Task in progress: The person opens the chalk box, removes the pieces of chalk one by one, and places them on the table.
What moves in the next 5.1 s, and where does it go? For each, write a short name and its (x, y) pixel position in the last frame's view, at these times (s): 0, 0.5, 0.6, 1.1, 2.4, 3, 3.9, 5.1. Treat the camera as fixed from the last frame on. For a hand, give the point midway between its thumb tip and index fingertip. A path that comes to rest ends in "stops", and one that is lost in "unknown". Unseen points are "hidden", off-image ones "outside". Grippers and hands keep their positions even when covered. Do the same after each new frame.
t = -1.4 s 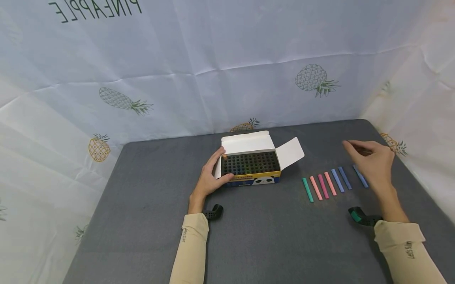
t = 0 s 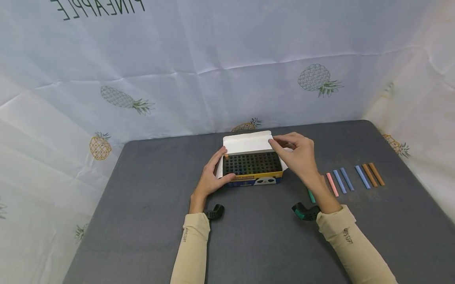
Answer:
orange-brown chalk stick: (227, 157) (227, 157) (227, 157) (227, 157) (227, 153) (228, 153) (238, 164) (282, 172)
right hand: (273, 141) (253, 147) (248, 149) (229, 154) (223, 151) (225, 152) (235, 167) (281, 173)

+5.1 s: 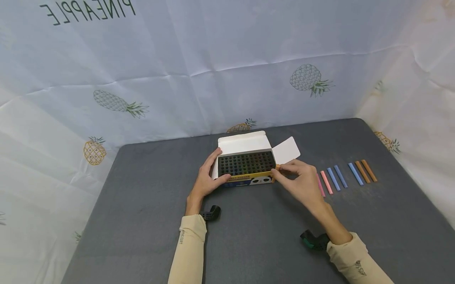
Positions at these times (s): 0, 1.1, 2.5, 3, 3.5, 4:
orange-brown chalk stick: (276, 171) (337, 165) (379, 163) (374, 165) (373, 165) hidden
right hand: (275, 172) (337, 166) (382, 166) (377, 164) (377, 164) unknown

